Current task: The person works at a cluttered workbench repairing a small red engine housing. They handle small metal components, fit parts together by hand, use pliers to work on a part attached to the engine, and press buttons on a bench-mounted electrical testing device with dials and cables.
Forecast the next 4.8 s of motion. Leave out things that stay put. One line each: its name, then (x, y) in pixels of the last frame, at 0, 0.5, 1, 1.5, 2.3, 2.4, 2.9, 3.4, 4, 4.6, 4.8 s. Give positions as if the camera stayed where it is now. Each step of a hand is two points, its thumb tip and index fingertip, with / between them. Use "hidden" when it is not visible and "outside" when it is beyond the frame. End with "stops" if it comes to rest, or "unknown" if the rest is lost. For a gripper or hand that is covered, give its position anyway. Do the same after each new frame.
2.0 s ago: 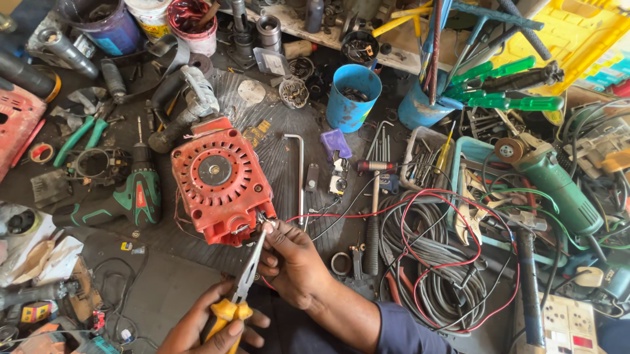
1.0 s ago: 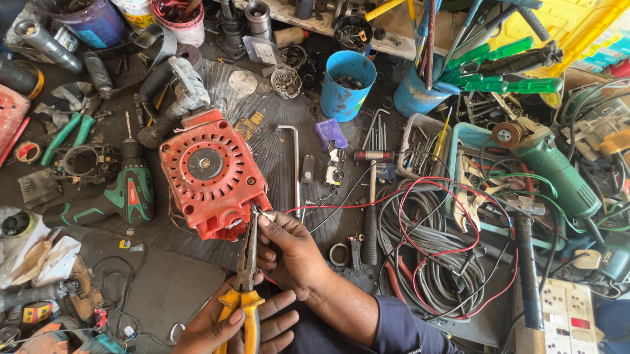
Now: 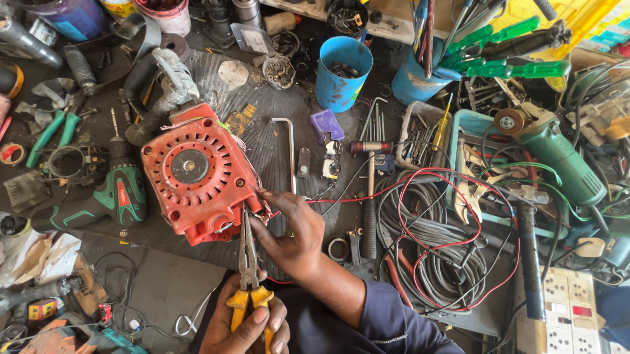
yellow-handled long-nose pliers: (249, 287) (253, 287) (251, 291) (261, 290) (252, 293) (253, 294) (266, 290) (276, 283) (258, 296) (241, 297) (239, 297)
left hand: (258, 315)/(262, 271) (263, 311)/(264, 268) (258, 317)/(262, 271) (269, 314)/(268, 272) (268, 319)/(261, 276) (269, 317)/(260, 276) (279, 310)/(270, 272) (289, 302)/(281, 261) (260, 320)/(262, 277) (233, 321)/(250, 272) (231, 321)/(248, 270)
right hand: (250, 217)/(269, 194) (249, 219)/(264, 191) (248, 220)/(259, 197) (253, 221)/(258, 199) (241, 229)/(261, 195) (240, 229)/(261, 197) (239, 226)/(266, 211) (244, 225)/(265, 215) (275, 223)/(268, 217) (267, 218)/(257, 224) (265, 219)/(257, 227)

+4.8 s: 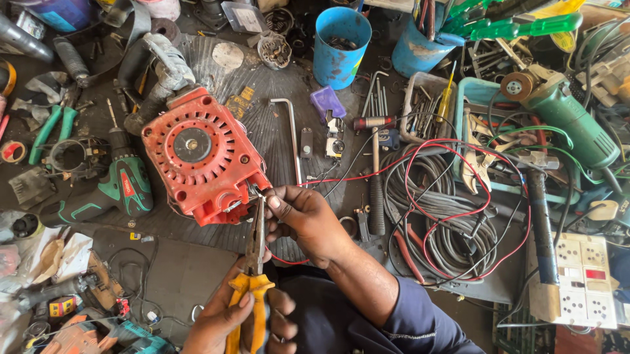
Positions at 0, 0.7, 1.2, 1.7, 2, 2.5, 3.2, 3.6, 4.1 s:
yellow-handled long-nose pliers: (253, 275) (264, 272) (256, 277) (265, 269) (247, 267) (236, 267) (234, 269) (248, 273) (255, 271)
left hand: (246, 298)/(260, 249) (256, 300)/(275, 270) (253, 304)/(270, 276) (269, 290)/(275, 264) (255, 295)/(258, 267) (239, 298)/(249, 275) (233, 299)/(247, 275) (243, 300)/(261, 275) (258, 295)/(272, 269)
right hand: (273, 198)/(265, 207) (263, 206)/(262, 196) (257, 202)/(265, 193) (260, 203)/(262, 194) (257, 205)/(265, 192) (255, 204)/(264, 193) (258, 204)/(263, 195) (255, 217)/(280, 165) (248, 215)/(260, 158)

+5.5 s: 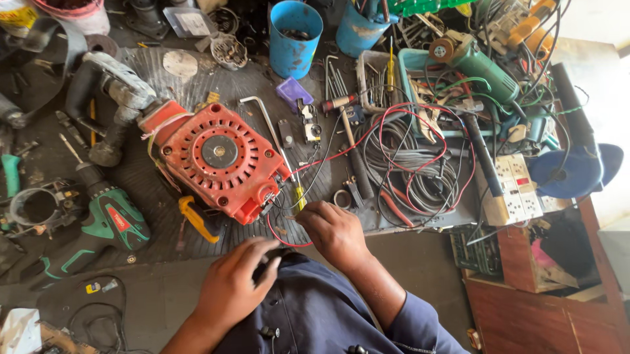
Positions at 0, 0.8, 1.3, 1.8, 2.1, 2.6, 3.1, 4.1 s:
left hand: (274, 260)/(271, 242) (294, 230)/(297, 218) (292, 227)/(300, 209) (285, 231)/(285, 212) (284, 228)/(289, 215) (280, 226)/(290, 204) (288, 215)/(287, 205) (292, 217)/(287, 206)
right hand: (302, 225)/(300, 217) (314, 219)/(315, 212) (314, 218)/(317, 209) (314, 212)/(317, 203) (312, 222)/(311, 210) (311, 214)/(310, 203) (311, 212)/(310, 203) (306, 215)/(299, 207)

